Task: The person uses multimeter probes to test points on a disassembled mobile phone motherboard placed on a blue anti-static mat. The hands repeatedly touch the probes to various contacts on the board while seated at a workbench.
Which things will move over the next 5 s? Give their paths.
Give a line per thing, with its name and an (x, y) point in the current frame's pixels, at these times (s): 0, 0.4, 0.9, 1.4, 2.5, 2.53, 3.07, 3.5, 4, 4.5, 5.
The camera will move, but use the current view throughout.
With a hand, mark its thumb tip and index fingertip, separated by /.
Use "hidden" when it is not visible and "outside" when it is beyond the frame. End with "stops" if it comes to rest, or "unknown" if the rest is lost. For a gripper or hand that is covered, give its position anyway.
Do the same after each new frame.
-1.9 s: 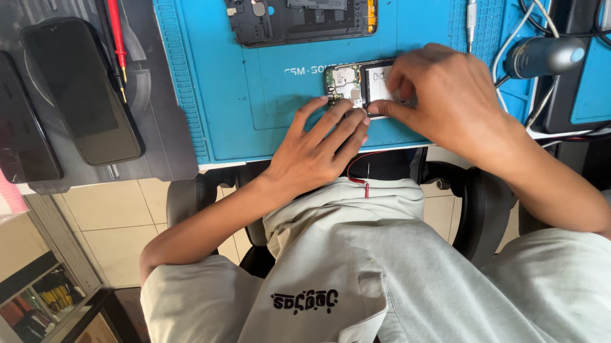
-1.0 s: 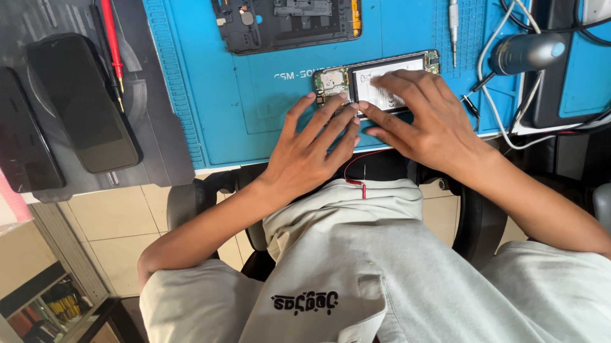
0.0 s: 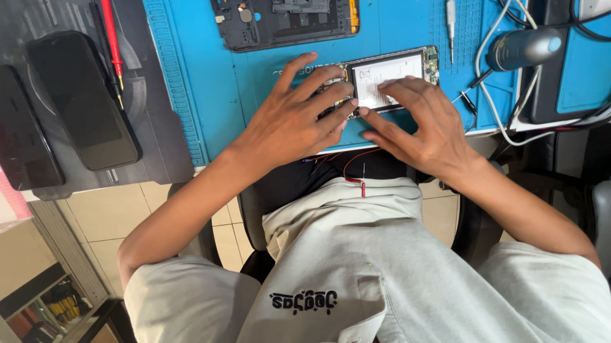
bundle of red and black wires: hidden hidden hidden hidden (318, 176) (318, 176) (357, 158) (350, 156) (381, 130) (395, 140) (388, 134)
left hand: (341, 123)/(348, 104) (338, 126)/(351, 106) (338, 121)/(340, 107) (338, 125)/(343, 107) (333, 128)/(332, 102) (338, 132)/(337, 111) (347, 162)/(341, 141) (340, 163)/(338, 145) (353, 133)/(352, 126) (359, 148)/(355, 131) (389, 173)/(380, 165)
right hand: (361, 133)/(360, 109) (358, 135)/(353, 110) (358, 141)/(356, 118) (356, 137)/(352, 117) (345, 149)/(338, 130) (341, 160)/(336, 146) (353, 169)/(343, 150) (341, 156)/(337, 146) (386, 130)/(384, 122) (427, 132)/(432, 127) (454, 64)/(465, 53)

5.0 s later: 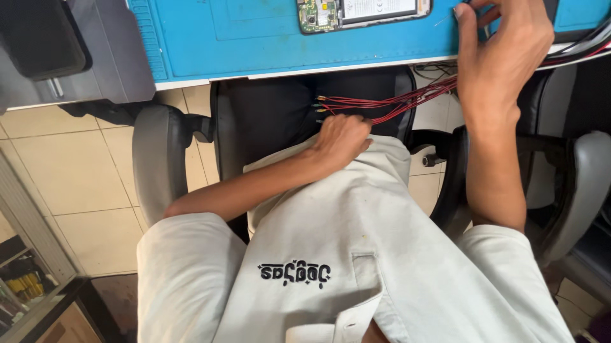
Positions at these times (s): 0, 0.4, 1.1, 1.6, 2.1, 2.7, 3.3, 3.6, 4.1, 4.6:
red test probe: hidden hidden (344, 88) (333, 60) (265, 10) (335, 18) (339, 11) stops
left hand: (370, 142)/(362, 133) (359, 135)/(363, 127) (353, 110)/(350, 102) (333, 45)/outside outside outside outside stops
right hand: (456, 10)/outside (465, 23)/outside outside outside outside outside outside outside stops

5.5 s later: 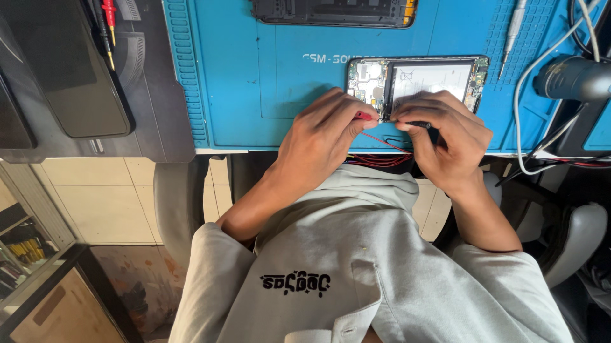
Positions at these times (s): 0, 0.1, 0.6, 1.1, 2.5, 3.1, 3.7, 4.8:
red test probe: (365, 116) (365, 116) (365, 117) (365, 116) (366, 119) (368, 125) stops

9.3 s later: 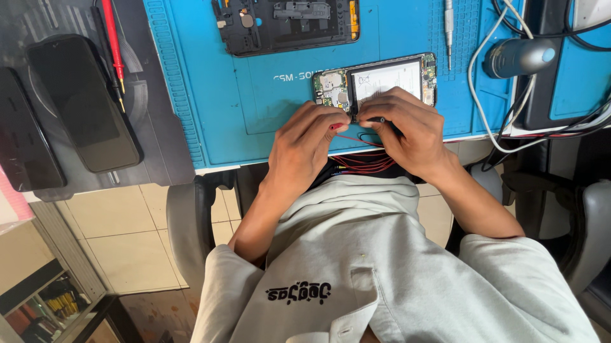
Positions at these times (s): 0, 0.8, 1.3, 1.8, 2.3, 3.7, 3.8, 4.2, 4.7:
black test probe: (375, 120) (375, 120) (376, 120) (377, 119) (375, 121) (413, 93) (415, 90) (406, 106) (387, 111)
right hand: (366, 120)/(367, 113) (366, 119)/(366, 113) (368, 118)/(367, 113) (368, 118)/(366, 113) (367, 119)/(366, 114) (398, 100)/(414, 71) (400, 101)/(423, 75) (388, 101)/(391, 85) (373, 112)/(375, 103)

